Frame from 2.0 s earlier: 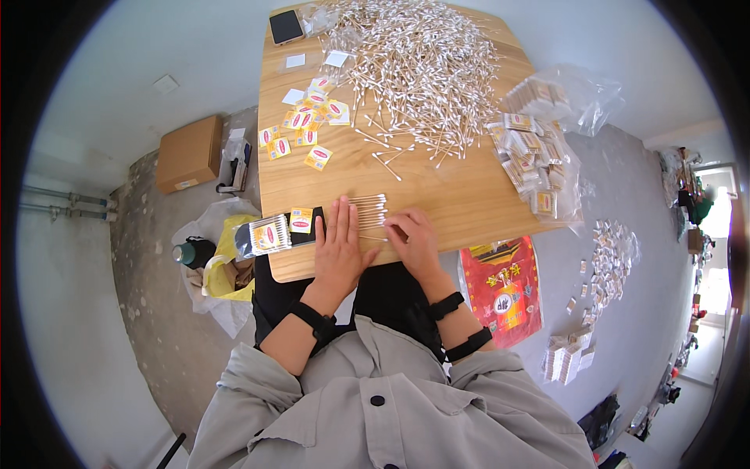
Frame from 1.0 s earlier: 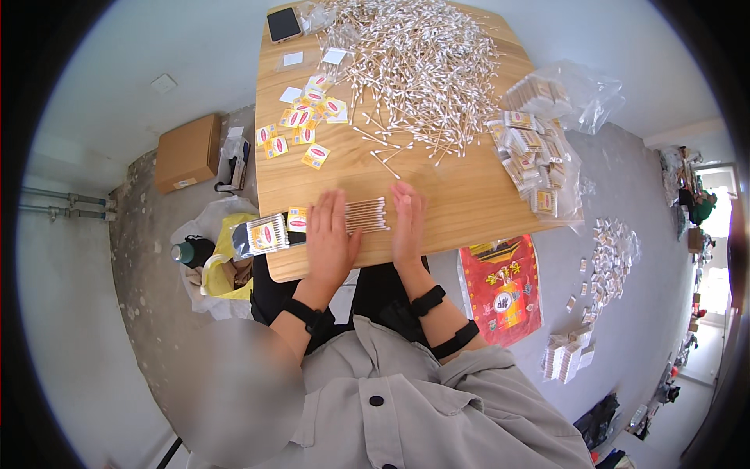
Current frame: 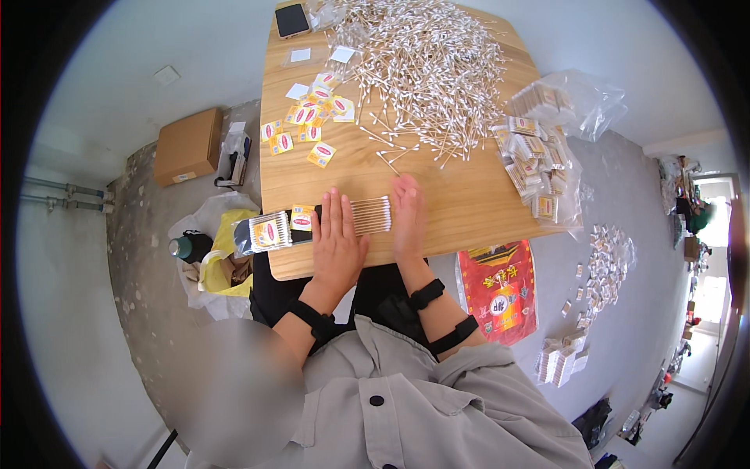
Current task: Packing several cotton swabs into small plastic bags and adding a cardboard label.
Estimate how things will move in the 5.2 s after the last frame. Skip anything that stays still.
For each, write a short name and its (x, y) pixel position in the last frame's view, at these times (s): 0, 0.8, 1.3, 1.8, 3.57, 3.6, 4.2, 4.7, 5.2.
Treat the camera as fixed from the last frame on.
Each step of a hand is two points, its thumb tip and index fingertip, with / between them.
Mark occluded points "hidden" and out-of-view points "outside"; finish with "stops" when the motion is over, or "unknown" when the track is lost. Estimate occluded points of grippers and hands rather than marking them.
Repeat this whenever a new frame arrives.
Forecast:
row of cotton swabs: (369, 215) (372, 215) (374, 216) (375, 217) (363, 215) (361, 215) (359, 215) (357, 216) (345, 217)
yellow cardboard label: (302, 218) (302, 218) (302, 218) (302, 218) (302, 218) (302, 218) (314, 170) (320, 155) (320, 155)
single cotton swab: hidden (373, 200) (375, 192) (445, 236) hidden hidden hidden hidden hidden
right hand: (414, 190)/(403, 176) (381, 202)/(384, 197) (391, 200)/(393, 192) (445, 241)/(445, 236) (377, 185)/(369, 177) (376, 184)/(367, 176) (320, 186)/(331, 158) (375, 189)/(377, 167) (358, 186)/(356, 166)

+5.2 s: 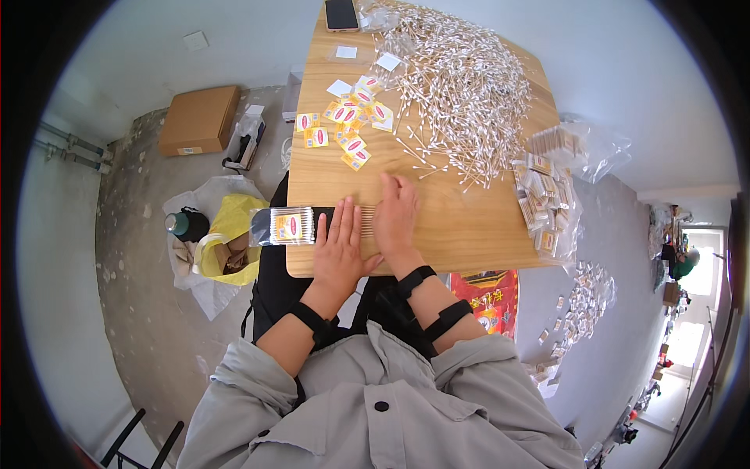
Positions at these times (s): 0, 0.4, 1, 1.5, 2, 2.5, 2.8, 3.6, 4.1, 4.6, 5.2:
row of cotton swabs: (366, 223) (363, 225) (357, 223) (356, 225) (341, 226) (331, 226) (329, 227) (322, 225) (330, 223) (312, 224) (301, 226)
left hand: (381, 256)/(355, 206) (374, 262)/(355, 210) (346, 241)/(345, 201) (266, 218)/(270, 222) (270, 209)/(276, 212) (271, 211)/(277, 215) (272, 211)/(278, 215) (272, 208)/(278, 215) (271, 205)/(281, 214) (273, 208)/(280, 215) (274, 211)/(283, 219)
right hand: (383, 194)/(384, 174) (380, 199)/(379, 175) (381, 198)/(379, 176) (376, 196)/(376, 175) (361, 197)/(360, 174) (353, 194)/(352, 174) (352, 194)/(353, 175) (336, 195)/(335, 173) (356, 203)/(355, 187) (322, 206)/(325, 188) (318, 207)/(324, 189)

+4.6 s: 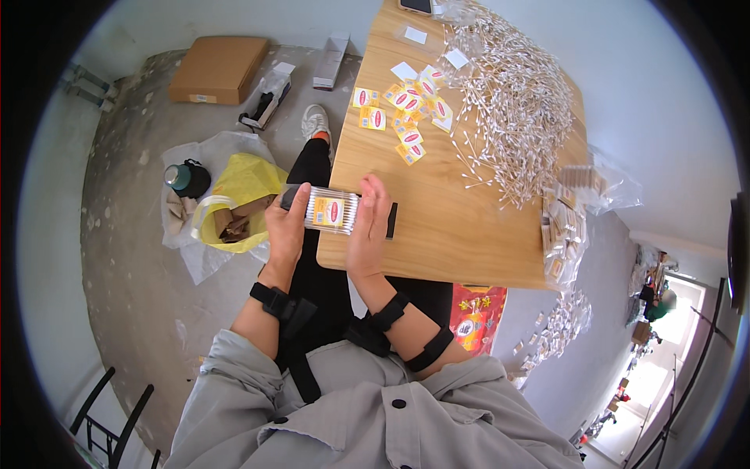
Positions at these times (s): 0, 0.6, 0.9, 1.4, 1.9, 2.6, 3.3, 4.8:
left hand: (303, 186)/(308, 194) (302, 188)/(309, 198) (246, 193)/(250, 189) (422, 247)/(428, 204) (427, 246)/(431, 204) (426, 247)/(431, 204) (426, 246)/(429, 204) (419, 249)/(425, 206)
right hand: (367, 197)/(368, 177) (361, 197)/(366, 177) (479, 197)/(492, 182) (436, 212)/(443, 204) (437, 199)/(441, 186) (478, 177)/(482, 172) (454, 174)/(459, 168) (439, 213)/(443, 208)

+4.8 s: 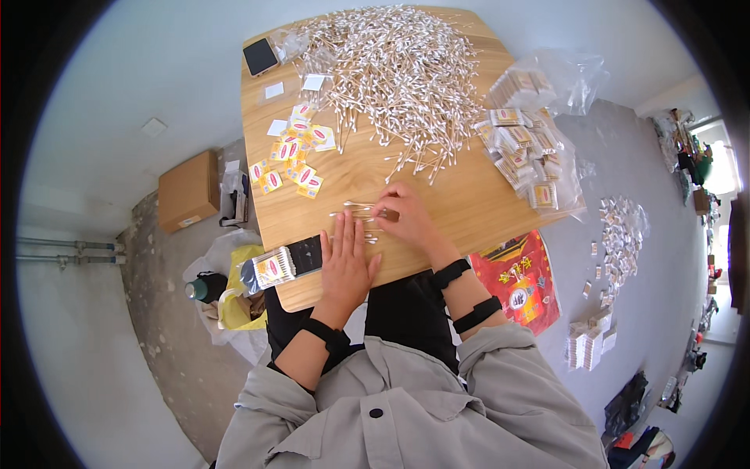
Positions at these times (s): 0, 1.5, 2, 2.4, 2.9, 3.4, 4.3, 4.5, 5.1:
left hand: (378, 256)/(357, 219) (375, 250)/(344, 203) (369, 245)/(348, 209) stops
right hand: (378, 216)/(375, 210) (393, 192)/(388, 184) (382, 226)/(385, 215) (378, 234)/(379, 225) (381, 231)/(379, 226) (388, 217)/(388, 211) (383, 223)/(383, 208) (383, 232)/(384, 223) (384, 229)/(384, 222)

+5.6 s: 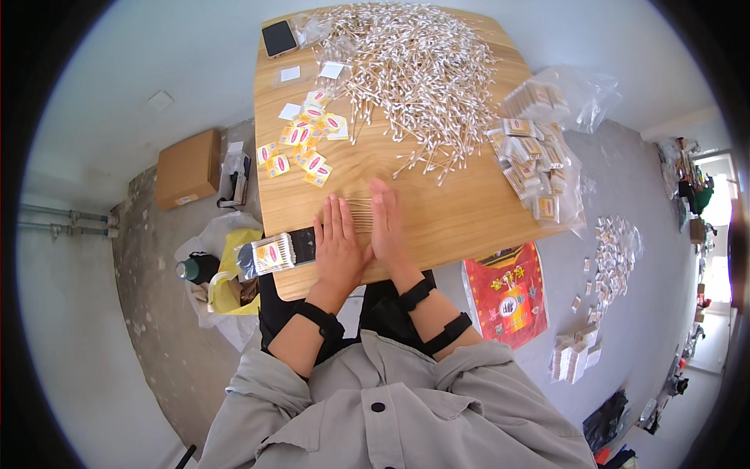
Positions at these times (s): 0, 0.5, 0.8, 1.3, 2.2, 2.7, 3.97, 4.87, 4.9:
row of cotton swabs: (361, 215) (362, 221) (366, 225) (372, 228) (370, 227) (370, 229) (337, 237) stops
left hand: (372, 243)/(342, 200) (362, 244)/(342, 203) (369, 256)/(346, 213) (385, 251)/(360, 213) (384, 250)/(359, 213) (382, 253)/(354, 211) (360, 269)/(321, 225) stops
right hand: (377, 198)/(376, 183) (389, 194)/(380, 181) (397, 199)/(393, 185) (398, 175)/(404, 169) (378, 201)/(376, 196) (394, 200)/(381, 190) (364, 205)/(365, 188) (348, 208)/(348, 182) (347, 208)/(346, 183)

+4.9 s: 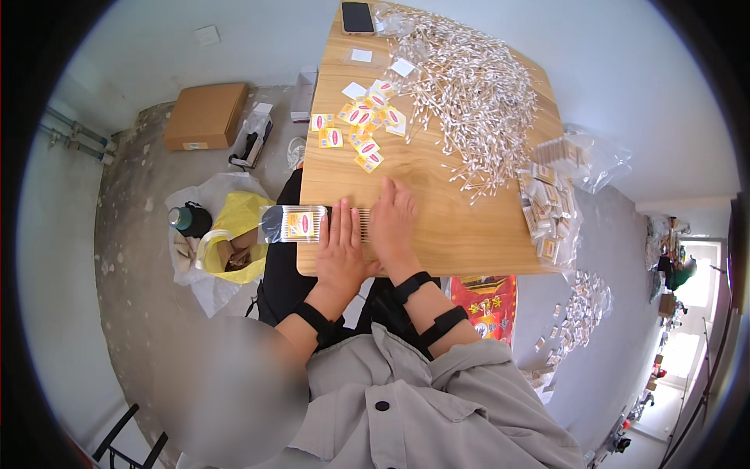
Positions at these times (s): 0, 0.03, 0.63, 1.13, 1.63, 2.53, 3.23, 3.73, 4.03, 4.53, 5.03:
row of cotton swabs: (363, 225) (363, 225) (361, 222) (349, 226) (344, 226) (321, 226) (327, 223) (323, 223) (326, 225) hidden hidden
left hand: (383, 261)/(352, 209) (383, 261)/(352, 209) (383, 265)/(358, 215) (264, 211)/(251, 205) (278, 204)/(284, 209) (278, 202)/(281, 214) (278, 203)/(285, 212) (285, 205)/(291, 213) (283, 207)/(293, 212) (285, 207)/(289, 211) (270, 216)/(274, 224)
right hand: (383, 200)/(391, 176) (381, 200)/(389, 176) (376, 200)/(382, 177) (376, 198)/(377, 176) (372, 199)/(373, 176) (340, 198)/(343, 176) (344, 206)/(346, 192) (334, 206)/(333, 194) (344, 195)/(345, 182) (319, 201)/(323, 182) (317, 196)/(322, 177)

